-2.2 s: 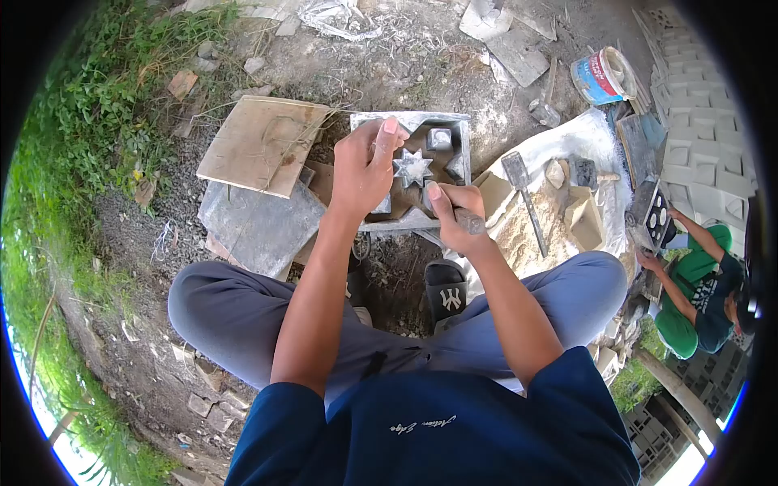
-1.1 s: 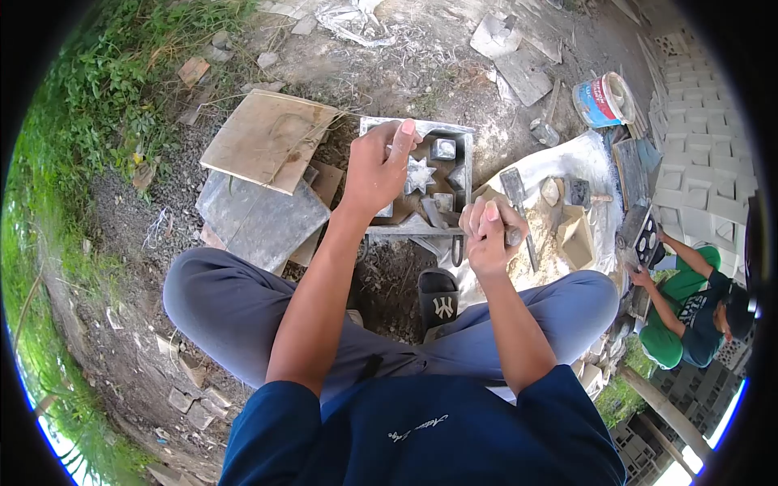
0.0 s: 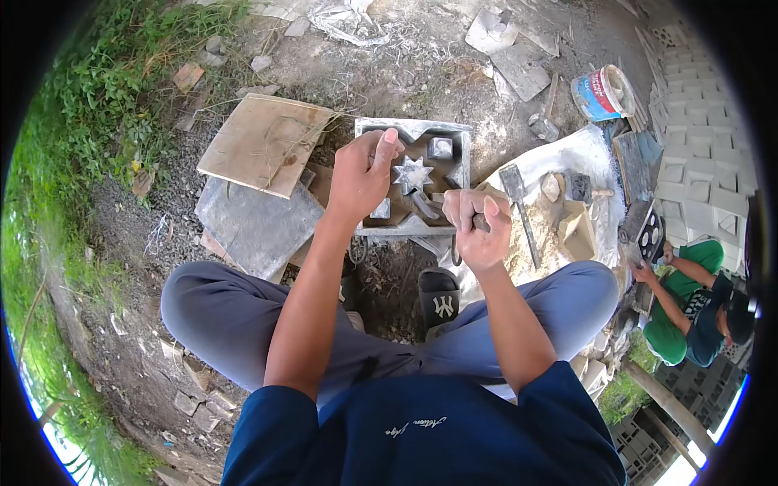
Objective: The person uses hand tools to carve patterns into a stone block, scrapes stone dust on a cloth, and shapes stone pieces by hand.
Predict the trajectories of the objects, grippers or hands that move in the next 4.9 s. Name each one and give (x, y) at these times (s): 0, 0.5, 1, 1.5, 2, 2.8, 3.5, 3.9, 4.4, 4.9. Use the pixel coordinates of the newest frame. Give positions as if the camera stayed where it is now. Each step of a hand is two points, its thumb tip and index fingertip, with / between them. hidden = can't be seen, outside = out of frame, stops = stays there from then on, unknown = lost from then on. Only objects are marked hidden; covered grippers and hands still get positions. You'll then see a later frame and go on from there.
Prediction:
metal tamper with rod handle: (442, 211) (434, 215) (425, 211) (418, 210) (417, 206) (406, 213) (402, 220) (413, 213) stops
left hand: (395, 130)/(395, 147) (390, 131)/(393, 149) (393, 129)/(394, 144) (392, 129)/(394, 144) (393, 131)/(396, 146) (385, 130)/(388, 145) stops
right hand: (497, 202)/(471, 228) (480, 200)/(465, 229) (463, 205)/(460, 236) (447, 197)/(447, 231) (453, 207)/(442, 234) (433, 202)/(436, 235) (427, 216)/(435, 248) (450, 196)/(446, 232) (459, 211)/(448, 240) (453, 220)/(444, 245)

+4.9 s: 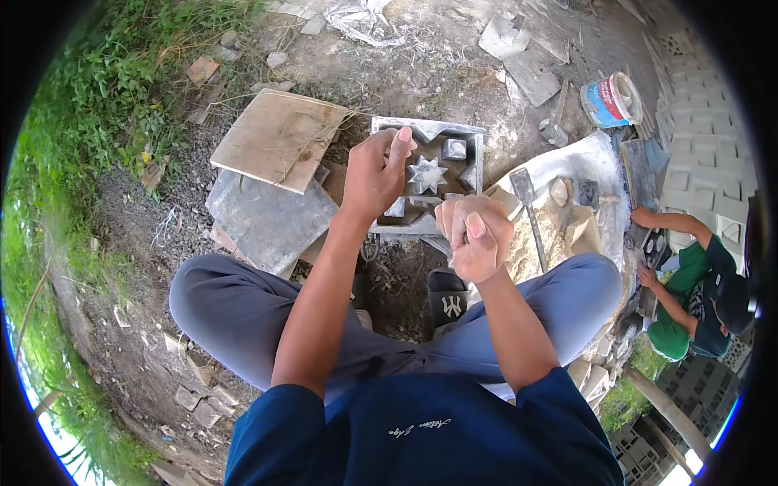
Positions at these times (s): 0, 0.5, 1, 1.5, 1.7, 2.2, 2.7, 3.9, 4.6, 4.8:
metal tamper with rod handle: (436, 204) (436, 210) (437, 207) (436, 208) (442, 207) (435, 209) (419, 215) (402, 183) (389, 187) (379, 212)
left hand: (406, 129)/(405, 143) (406, 129)/(405, 144) (406, 129)/(406, 146) (407, 130)/(406, 145) (407, 130)/(405, 145) (405, 128)/(404, 146) (375, 122)/(383, 147) (297, 122)/(341, 143) stops
right hand: (476, 215)/(464, 241) (470, 206)/(460, 234) (480, 209)/(470, 238) (472, 196)/(458, 228) (489, 204)/(472, 234) (480, 206)/(472, 236) (451, 194)/(458, 238) (468, 181)/(451, 222) (440, 156)/(432, 204) (436, 185)/(438, 236)

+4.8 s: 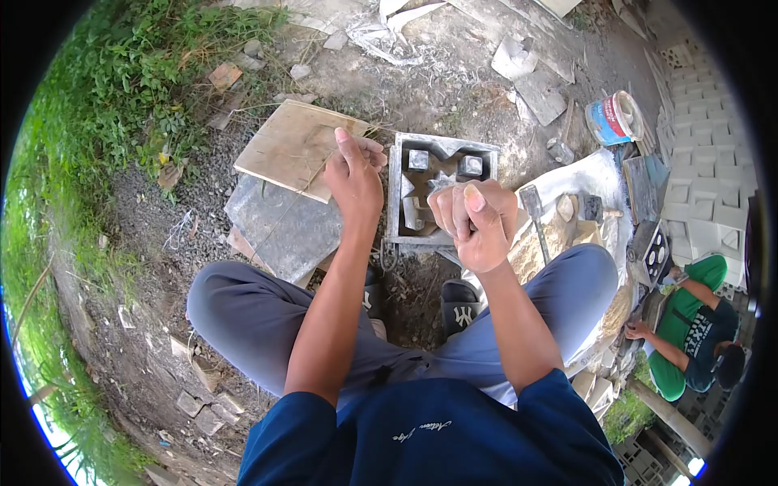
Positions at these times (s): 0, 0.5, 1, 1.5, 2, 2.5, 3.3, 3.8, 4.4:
metal tamper with rod handle: (424, 214) (401, 211) (418, 209) (438, 206) (461, 204) (453, 189) (434, 187) (431, 195) (425, 200)
left hand: (337, 130)/(378, 151) (326, 129)/(371, 151) (321, 133)/(365, 154) (312, 136)/(354, 155) (316, 137)/(358, 153) stops
right hand: (478, 190)/(472, 238) (417, 191)/(429, 228) (379, 224)/(408, 243) (385, 212)/(415, 237) (531, 161)/(513, 217) (492, 160)/(476, 207) (475, 172)/(458, 205) (460, 164)/(446, 193) (432, 157)/(435, 180)

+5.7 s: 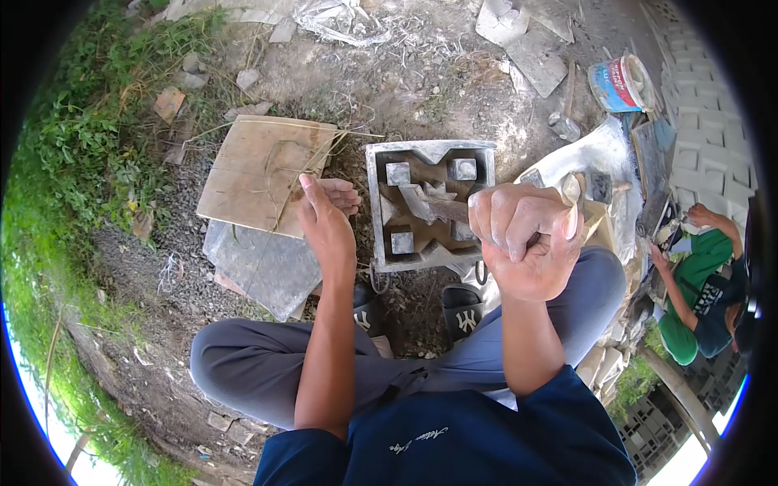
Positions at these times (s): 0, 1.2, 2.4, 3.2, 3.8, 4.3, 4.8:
metal tamper with rod handle: (450, 210) (384, 206) hidden (436, 187) (450, 218) (412, 220) (465, 275)
left hand: (301, 176)/(347, 188) (276, 172)/(329, 175) (273, 178)/(329, 179) (282, 165)/(334, 168) (285, 168)/(340, 171) (278, 172)/(335, 174) (271, 189)/(329, 185)
right hand: (579, 221)/(517, 257) (359, 123)/(386, 161) (352, 222)/(392, 239) (568, 137)/(527, 210) (565, 232)/(512, 246) (417, 172)/(424, 207) (627, 255)/(514, 265)

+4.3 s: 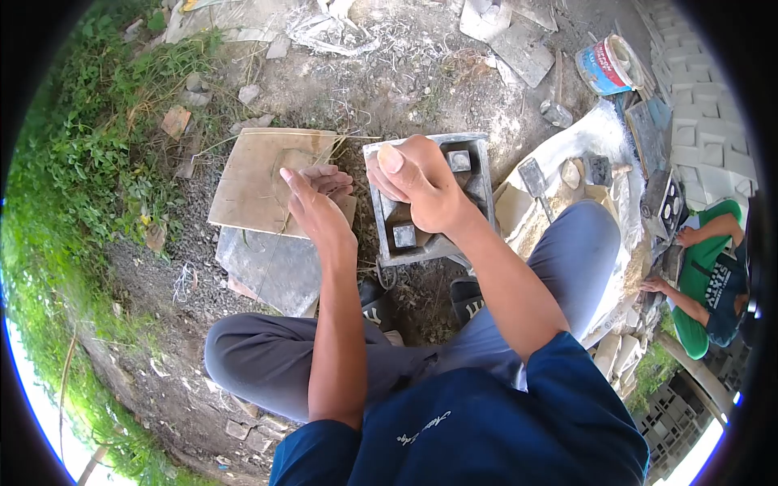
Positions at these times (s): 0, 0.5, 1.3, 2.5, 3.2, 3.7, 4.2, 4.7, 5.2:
metal tamper with rod handle: (396, 197) (434, 227) (393, 228) hidden hidden (400, 231) (398, 237) stops
left hand: (280, 172)/(332, 171) (274, 186)/(327, 181) (272, 181)/(326, 178) (275, 189)/(329, 184) (268, 184)/(324, 177) (268, 182)/(322, 176) (270, 184)/(328, 177) (270, 185)/(325, 179) (265, 188)/(323, 179)
right hand: (392, 150)/(410, 188) (577, 180)/(487, 222) (464, 249)/(447, 232) (376, 164)/(418, 211) (385, 183)/(434, 218) (383, 182)/(420, 221) (384, 171)/(414, 218) (396, 170)/(418, 219) (406, 190)/(427, 232)

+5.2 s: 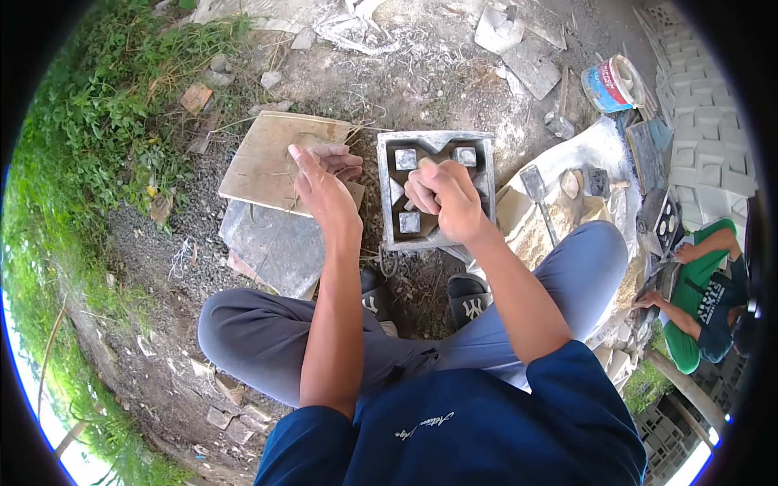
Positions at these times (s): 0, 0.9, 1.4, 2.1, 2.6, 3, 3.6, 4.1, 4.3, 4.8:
metal tamper with rod handle: (411, 204) (419, 193) (409, 200) (423, 188) (413, 183) (420, 190) (525, 157) (530, 152) (534, 149) (528, 148)
left hand: (290, 149)/(343, 151) (295, 145)/(347, 148) (293, 148)/(346, 150) (291, 149)/(345, 149) (293, 150)/(343, 151) (291, 148)/(342, 150) (305, 144)/(353, 149) (331, 132)/(371, 142) (336, 129)/(375, 141) (341, 128)/(376, 139)
right hand: (425, 155)/(439, 200) (466, 143)/(460, 197) (437, 160)/(452, 205) (444, 138)/(450, 187) (416, 134)/(434, 181) (426, 141)/(441, 185) (626, 146)/(600, 168) (597, 136)/(575, 176) (599, 135)/(573, 178) (578, 119)/(561, 165)

